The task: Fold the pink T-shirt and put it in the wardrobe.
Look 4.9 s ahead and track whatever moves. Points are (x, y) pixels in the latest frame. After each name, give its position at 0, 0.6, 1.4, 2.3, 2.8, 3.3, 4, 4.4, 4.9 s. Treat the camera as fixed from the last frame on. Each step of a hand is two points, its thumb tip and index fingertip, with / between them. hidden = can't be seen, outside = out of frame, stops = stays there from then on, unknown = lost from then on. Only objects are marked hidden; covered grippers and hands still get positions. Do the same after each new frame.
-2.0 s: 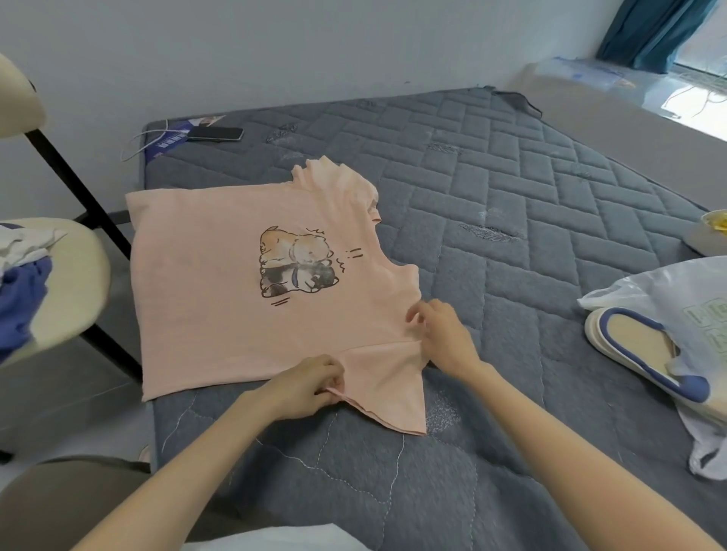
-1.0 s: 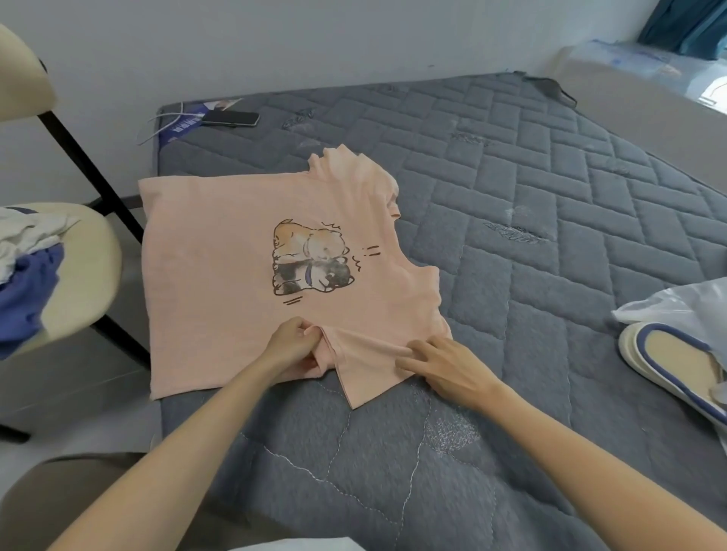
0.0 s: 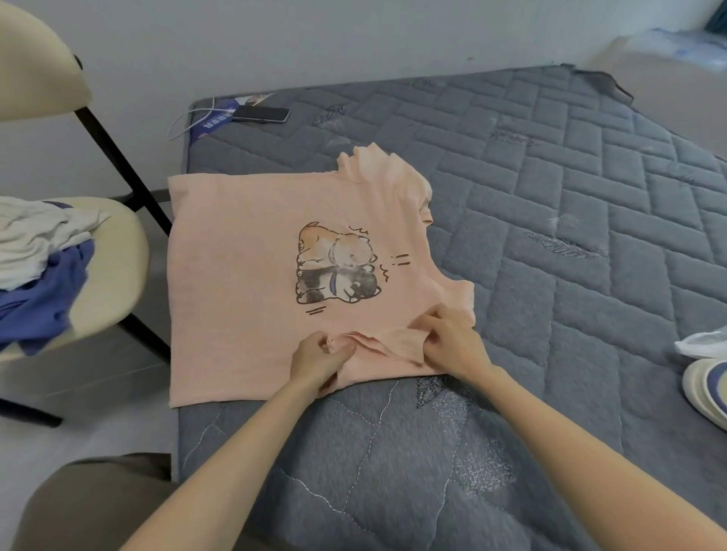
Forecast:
pink T-shirt with cartoon print: (315, 277) (312, 278) (314, 279) (307, 269) (307, 270) (314, 259) (320, 250) (309, 249) (306, 261)
left hand: (351, 345)/(337, 352) (376, 348)/(373, 316) (336, 272)/(333, 244) (365, 225)/(337, 205) (360, 216)/(337, 196) (344, 176)/(329, 163) (340, 151)/(335, 158) (332, 171)/(330, 165) (331, 203)/(334, 199)
right hand: (427, 333)/(411, 327) (399, 345)/(398, 324) (416, 246)/(415, 234) (422, 204)/(422, 215) (456, 203)/(452, 196) (390, 167)/(405, 167) (384, 147)/(391, 158) (380, 172)/(381, 173) (395, 186)/(386, 189)

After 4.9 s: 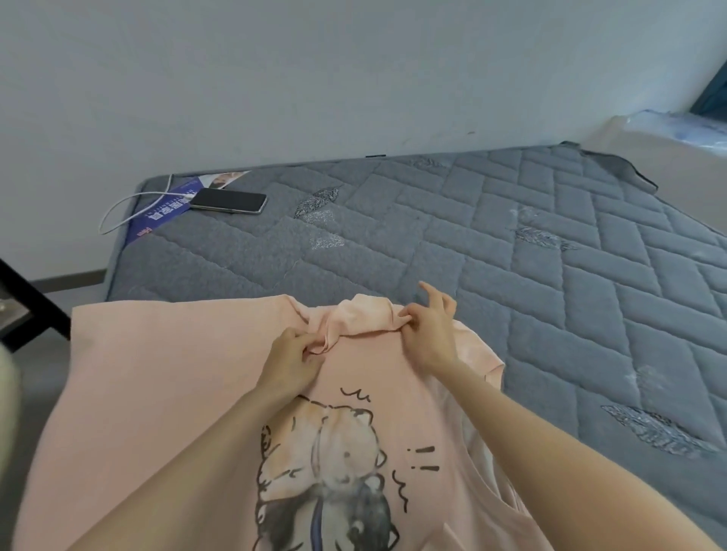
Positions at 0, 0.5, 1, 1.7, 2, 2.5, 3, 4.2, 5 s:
pink T-shirt with cartoon print: (278, 460) (279, 474) (275, 477) (275, 457) (273, 460) (273, 464) (278, 474) outside (259, 536)
left hand: (320, 355)/(325, 345) (306, 371)/(325, 347) (308, 357)/(316, 355) (316, 303)/(315, 306) (327, 314)/(309, 298) (353, 344)/(342, 313) (339, 346)/(315, 310) outside outside
right hand: (414, 326)/(399, 327) (370, 326)/(382, 339) (427, 369)/(418, 378) (423, 306)/(423, 303) (415, 314)/(433, 302) (390, 336)/(386, 314) (412, 339)/(425, 311) (196, 546)/(168, 515) outside

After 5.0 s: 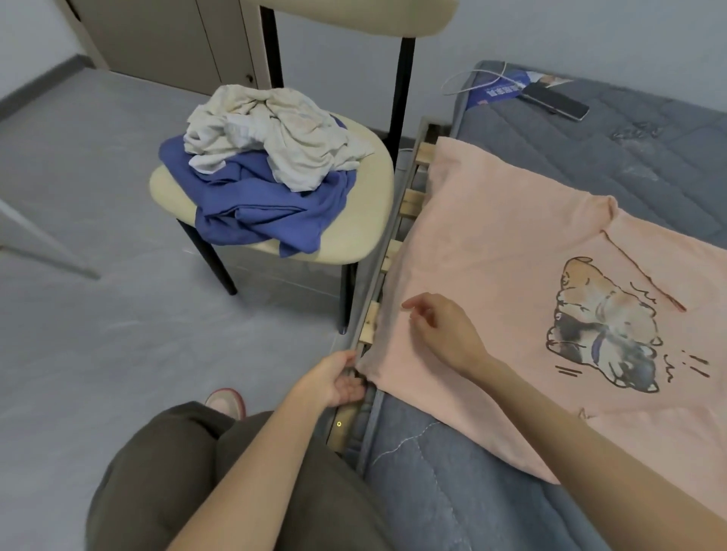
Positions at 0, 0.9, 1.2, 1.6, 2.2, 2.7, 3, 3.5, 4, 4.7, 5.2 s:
pink T-shirt with cartoon print: (557, 324) (564, 320) (606, 340) (597, 342) (599, 337) (610, 347) (607, 347) (605, 348) (587, 335) (578, 325) (577, 324)
left hand: (362, 353)/(366, 359) (382, 301)/(383, 293) (496, 320)/(494, 271) (530, 412)/(523, 352) (533, 409)/(529, 405) (586, 457)/(584, 453) (593, 482)/(585, 471) (491, 330)/(494, 294) (454, 274)/(453, 236) (531, 246)/(537, 213) (549, 244)/(534, 220)
right hand: (419, 313)/(403, 307) (455, 271)/(442, 261) (559, 266)/(549, 251) (603, 314)/(595, 303) (494, 318)/(500, 299) (591, 345)/(604, 354) (593, 360)/(604, 339) (531, 265)/(533, 245) (454, 204)/(458, 190) (633, 164)/(625, 178) (599, 214)/(609, 228)

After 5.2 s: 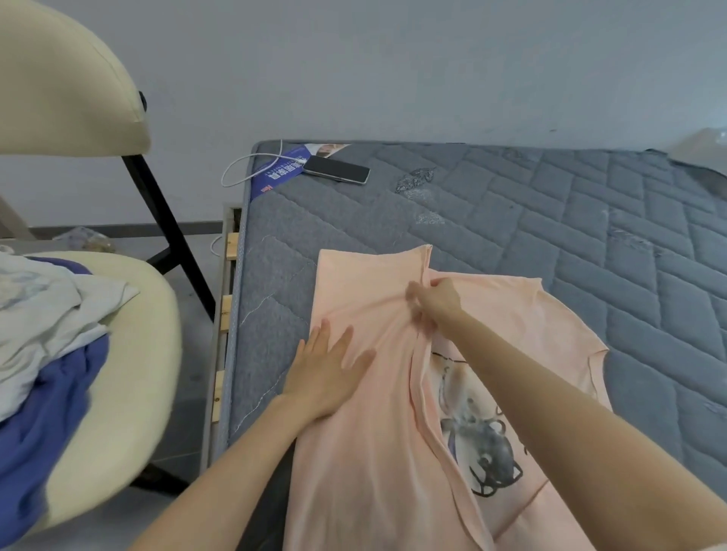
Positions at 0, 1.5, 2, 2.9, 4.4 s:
pink T-shirt with cartoon print: (437, 403) (506, 487) (518, 514) (491, 483) (462, 417)
left hand: (370, 351)/(350, 319) outside outside (404, 523)/(396, 457) (362, 338)/(338, 306)
right hand: (410, 284)/(425, 289) outside/(499, 520) outside (510, 465)/(502, 481) (427, 320)/(443, 292)

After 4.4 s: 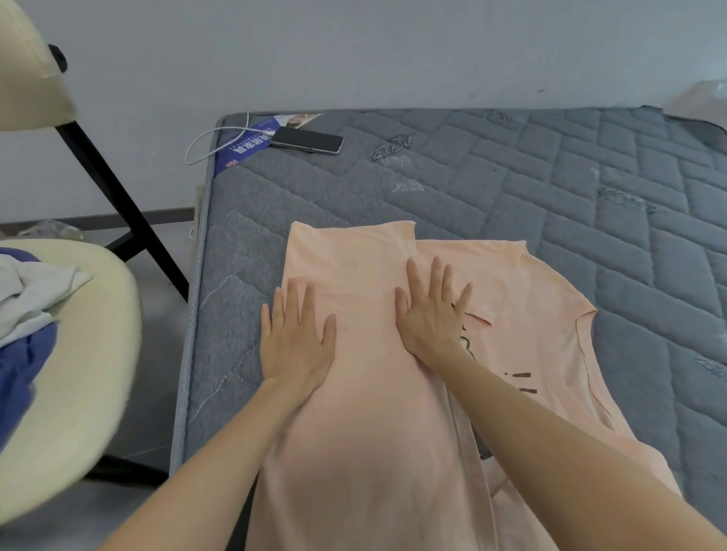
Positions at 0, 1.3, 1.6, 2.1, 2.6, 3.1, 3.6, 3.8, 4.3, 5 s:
pink T-shirt with cartoon print: (437, 386) (484, 496) (486, 508) (494, 522) (476, 493) (475, 483) (477, 527) (452, 543) (371, 509) (368, 459)
left hand: (328, 310)/(304, 279) outside outside outside outside outside outside outside outside (313, 482)/(259, 470)
right hand: (400, 289)/(416, 259) outside outside outside outside outside (659, 495)/(693, 508) (505, 467)/(531, 475) (287, 501)/(284, 496) (413, 277)/(419, 296)

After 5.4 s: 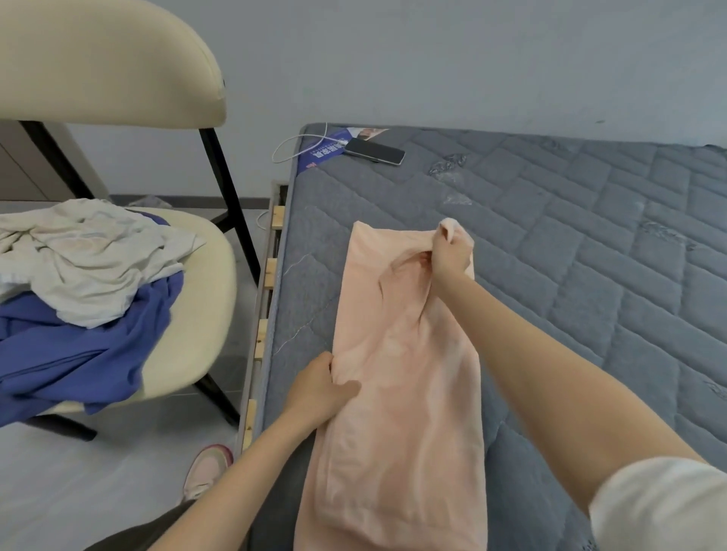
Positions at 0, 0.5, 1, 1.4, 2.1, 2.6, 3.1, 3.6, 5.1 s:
pink T-shirt with cartoon print: (401, 389) (391, 384) (393, 396) (399, 413) (410, 422) (430, 457) (416, 386) (408, 365) (409, 365)
left hand: (360, 378)/(347, 369) (329, 381)/(308, 374) (342, 449)/(317, 439) (323, 497)/(296, 487) (337, 538)/(327, 537) (341, 541)/(330, 500) (354, 408)/(369, 395) (396, 386)/(389, 349) (328, 475)/(370, 421)
right hand: (444, 235)/(431, 243) (383, 255)/(385, 235) (390, 407)/(379, 362) (403, 548)/(384, 471) outside/(430, 529) (492, 530)/(513, 549) (481, 375)/(459, 359) (428, 391)/(417, 359) (470, 456)/(434, 420)

